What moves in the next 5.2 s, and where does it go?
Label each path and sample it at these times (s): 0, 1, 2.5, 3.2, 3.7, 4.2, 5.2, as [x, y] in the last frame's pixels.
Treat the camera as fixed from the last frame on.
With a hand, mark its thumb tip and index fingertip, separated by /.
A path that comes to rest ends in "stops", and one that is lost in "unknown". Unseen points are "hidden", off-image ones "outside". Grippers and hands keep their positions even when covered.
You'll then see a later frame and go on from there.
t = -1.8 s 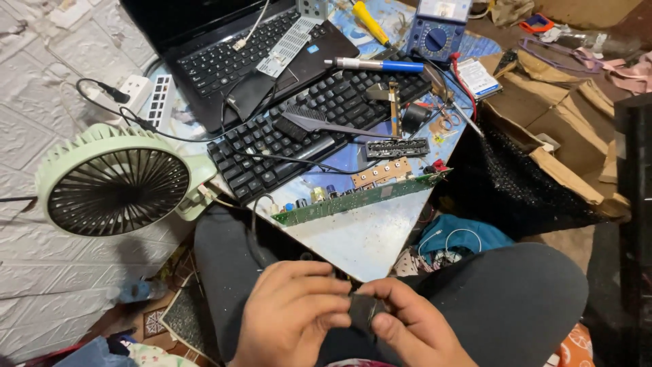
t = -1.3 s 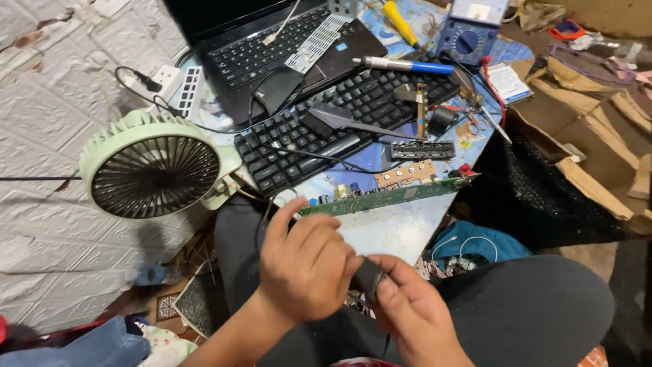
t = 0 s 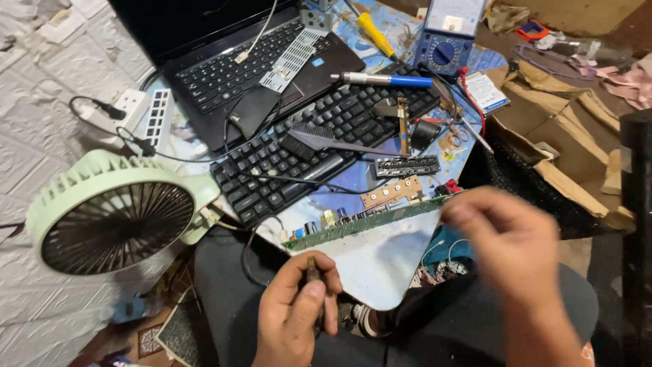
black power plug with cord: [315, 282] [356, 283] [352, 278] [353, 274] [351, 272] stops
thin metal scraping blade: hidden hidden [366, 275] [365, 269] [365, 266] [366, 267] [364, 259]
left hand: [316, 279]/[332, 263] [369, 281]/[376, 272] [364, 274]/[367, 256] [364, 270]/[369, 251] [366, 269]/[370, 248] stops
right hand: [454, 210]/[447, 214] [450, 135]/[456, 132] [375, 281]/[369, 270] [378, 278]/[369, 260] [378, 276]/[369, 261] [378, 276]/[367, 260] [376, 270]/[369, 257]

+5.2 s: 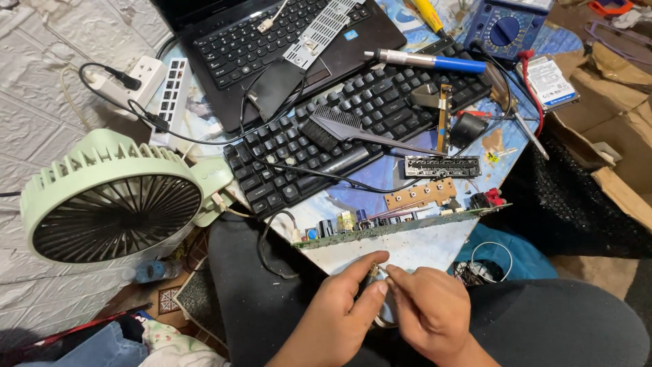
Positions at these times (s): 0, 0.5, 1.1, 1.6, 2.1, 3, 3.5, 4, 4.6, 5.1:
left hand: [384, 283]/[392, 256] [385, 280]/[394, 258] [383, 284]/[390, 255] [382, 284]/[391, 254] [383, 280]/[391, 253] [388, 285]/[395, 265] [377, 285]/[371, 242] [381, 284]/[380, 252] stops

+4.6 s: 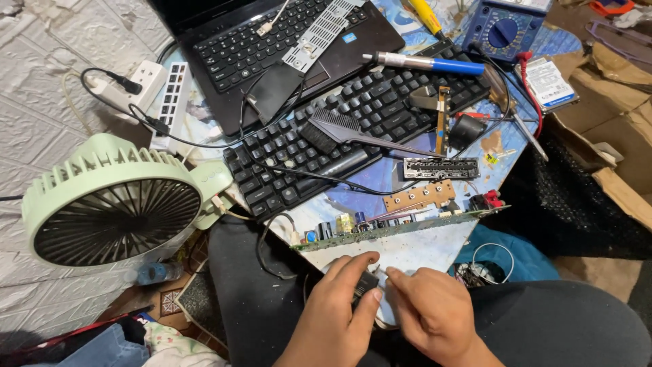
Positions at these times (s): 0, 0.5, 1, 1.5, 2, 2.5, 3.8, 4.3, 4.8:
black power plug with cord: [366, 283] [366, 283] [368, 285] [356, 272] [361, 287] [361, 288] [355, 294] stops
thin metal scraping blade: [383, 273] [381, 280] [386, 284] [387, 281] [383, 283] [380, 286] [375, 297] [368, 293] [369, 291]
left hand: [378, 285]/[378, 252] [379, 284]/[379, 253] [377, 288]/[386, 263] [363, 285]/[369, 249] [367, 296]/[380, 276] [365, 301]/[376, 279] [368, 296]/[376, 292] [362, 301]/[379, 267] [363, 304]/[379, 264]
right hand: [392, 288]/[387, 270] [389, 295]/[384, 279] [399, 293]/[390, 282] [405, 302]/[393, 280] [394, 293]/[386, 284] [391, 297]/[380, 287] [387, 306]/[383, 288] [378, 305]/[376, 287] [376, 304]/[375, 286]

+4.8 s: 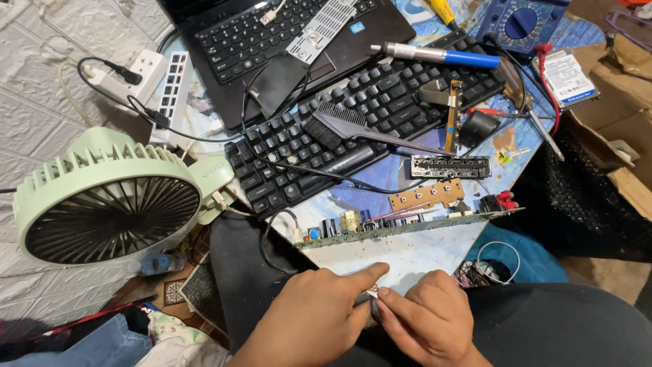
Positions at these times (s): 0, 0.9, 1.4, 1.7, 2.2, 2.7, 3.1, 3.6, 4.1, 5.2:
black power plug with cord: [363, 298] [362, 296] [361, 295] [362, 295] [360, 294] [356, 294] [357, 295] [363, 287] stops
thin metal scraping blade: [375, 295] [378, 290] [375, 294] [376, 295] [378, 290] [391, 286] [381, 289] [378, 280] [389, 272] [382, 288]
left hand: [368, 307]/[385, 266] [367, 304]/[384, 263] [363, 303]/[384, 261] [365, 303]/[385, 262] [365, 301]/[382, 261] [372, 301]/[377, 264] [376, 300]/[376, 291] [378, 292]/[379, 289] stops
right hand: [382, 308]/[382, 289] [383, 304]/[384, 286] [382, 308]/[382, 289] [382, 309]/[383, 292] [385, 305]/[387, 290] [399, 298]/[397, 281] [394, 308]/[387, 283] [388, 298]/[382, 273] [399, 295]/[394, 275] [391, 298]/[381, 276]

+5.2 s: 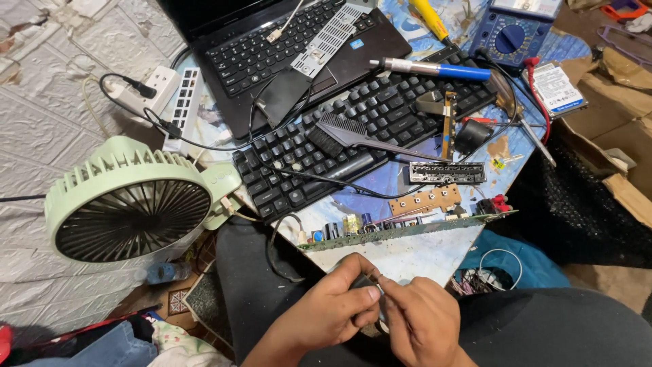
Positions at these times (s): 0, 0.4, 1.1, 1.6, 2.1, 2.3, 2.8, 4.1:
black power plug with cord: [364, 284] [362, 284] [367, 303] [366, 302] [377, 302] [380, 305] [379, 303] [388, 304]
thin metal scraping blade: [380, 287] [386, 280] [396, 270] [391, 285] [390, 292] [393, 289] [394, 287] [402, 288]
left hand: [376, 288]/[378, 286] [374, 290]/[375, 285] [379, 295]/[388, 298] [369, 273]/[391, 279] [372, 277]/[393, 286] [374, 279]/[396, 284] [373, 276]/[395, 284] [383, 279]/[409, 275]
right hand: [389, 297]/[379, 276] [388, 297]/[377, 280] [409, 290]/[403, 269] [407, 305]/[400, 286] [397, 301]/[396, 300] [406, 301]/[400, 292] [407, 299]/[400, 288] [408, 290]/[409, 307]

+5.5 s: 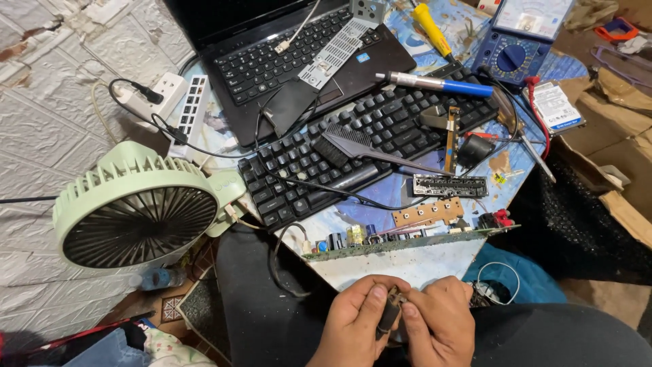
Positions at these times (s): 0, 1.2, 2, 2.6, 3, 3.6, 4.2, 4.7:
thin metal scraping blade: [401, 297] [402, 292] [404, 290] hidden hidden [404, 310] [390, 299] [395, 302]
left hand: [384, 283]/[407, 288] [384, 283]/[406, 284] [387, 284]/[410, 285] [394, 290]/[417, 295] [393, 290]/[415, 299] [383, 288]/[407, 294] [383, 286]/[404, 276] [381, 284]/[402, 281]
right hand: [409, 302]/[399, 288] [410, 298]/[400, 282] [411, 295]/[398, 284] [418, 309]/[401, 304] [412, 309]/[408, 322] [420, 308]/[405, 312] [407, 314]/[390, 295] [416, 316]/[398, 298]

